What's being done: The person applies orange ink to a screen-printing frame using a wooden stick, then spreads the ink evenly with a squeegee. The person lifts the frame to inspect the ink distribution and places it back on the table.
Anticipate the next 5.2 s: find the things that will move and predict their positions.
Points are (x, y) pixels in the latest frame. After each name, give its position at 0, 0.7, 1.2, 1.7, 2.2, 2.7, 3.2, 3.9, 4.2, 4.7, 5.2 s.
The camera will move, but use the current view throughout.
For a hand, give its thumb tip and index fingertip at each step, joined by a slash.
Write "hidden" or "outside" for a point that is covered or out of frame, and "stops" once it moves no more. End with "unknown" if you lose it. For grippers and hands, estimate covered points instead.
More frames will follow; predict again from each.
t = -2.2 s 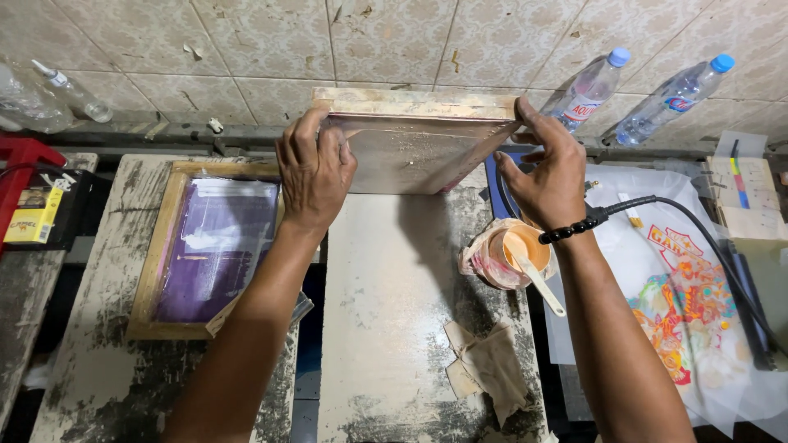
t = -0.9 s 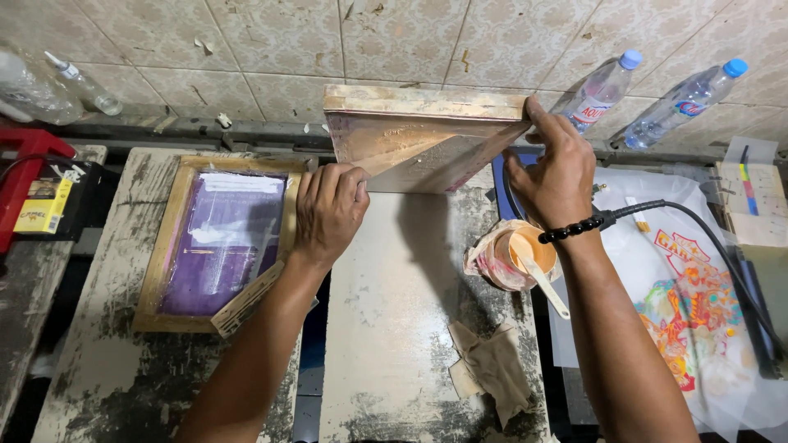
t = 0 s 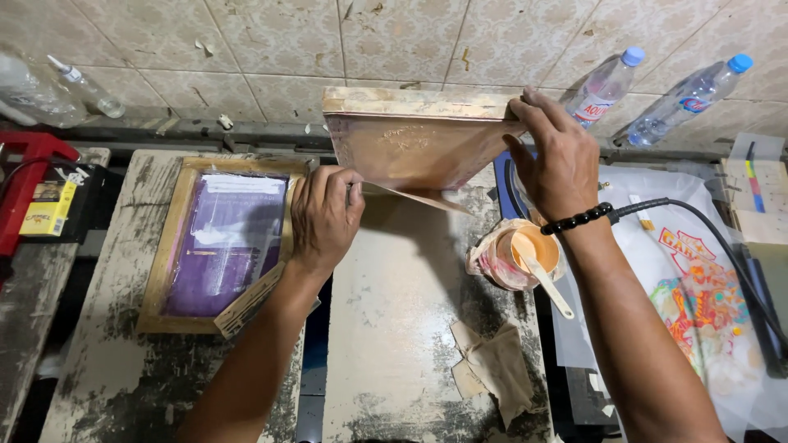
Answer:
wooden screen frame with orange ink: (422, 133) (416, 129) (414, 121) (419, 121) (420, 113) stops
translucent film sheet: (412, 197) (408, 190) (419, 167) (415, 185) (422, 172) (426, 158) (423, 150) (421, 149) stops
left hand: (356, 183)/(354, 182) (354, 175)/(356, 172) (353, 152)/(355, 151) (349, 144)/(349, 144) (355, 123)/(355, 122) (354, 110)/(352, 106) (353, 105)/(351, 105) stops
right hand: (512, 137)/(512, 103) (507, 117)/(508, 93) (507, 109)/(508, 82) (513, 111)/(509, 82) (510, 112)/(510, 85) (510, 111)/(510, 84) (505, 111)/(511, 88) (507, 120)/(506, 87) stops

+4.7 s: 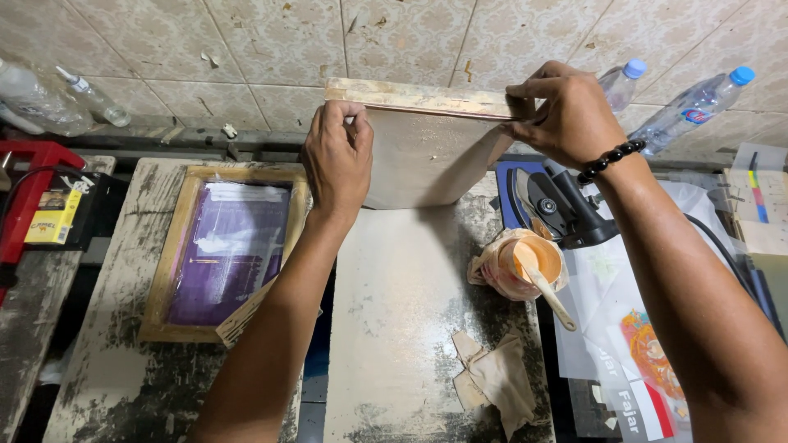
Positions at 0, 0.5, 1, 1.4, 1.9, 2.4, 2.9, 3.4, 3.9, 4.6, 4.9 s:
wooden screen frame with orange ink: (421, 126) (420, 124) (420, 125) (422, 127) (422, 128) (426, 128) (435, 115) (435, 105) (426, 171) (411, 249) (410, 260)
translucent film sheet: (422, 159) (421, 157) (421, 159) (423, 161) (423, 162) (424, 163) (429, 145) (428, 138) hidden hidden hidden
left hand: (358, 115)/(355, 117) (358, 116)/(357, 115) (359, 117)/(355, 112) (354, 106)/(353, 107) (389, 124)/(367, 76) (387, 123)/(364, 82) (390, 103)/(361, 57) (392, 91)/(364, 43) (376, 199)/(355, 183) (377, 308)/(361, 318) (376, 329)/(361, 340)
right hand: (513, 129)/(509, 102) (509, 128)/(508, 96) (510, 129)/(511, 104) (510, 128)/(512, 106) (511, 129)/(511, 101) (509, 127)/(516, 109) (515, 101)/(522, 77) (517, 90)/(527, 68) (509, 186)/(508, 167) (483, 314)/(482, 300) (471, 337)/(470, 326)

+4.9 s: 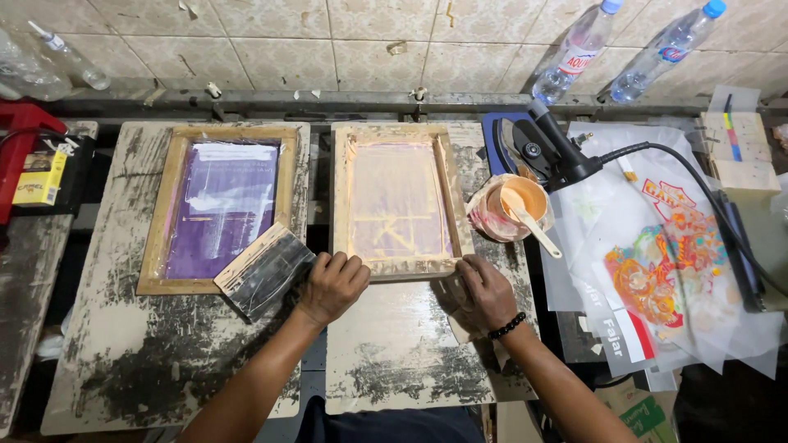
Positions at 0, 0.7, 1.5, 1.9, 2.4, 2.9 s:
wooden screen frame with orange ink: (399, 201) (394, 207) (394, 214) (393, 217) stops
left hand: (369, 266)/(355, 278) (366, 289)/(355, 300) (350, 289)/(339, 271) (351, 296)/(340, 280) (335, 335)/(329, 363) (368, 354)/(360, 363)
right hand: (461, 273)/(459, 262) (460, 298)/(454, 285) (454, 289)/(459, 279) (451, 291)/(459, 283) (317, 299)/(318, 292) (272, 288)/(265, 281)

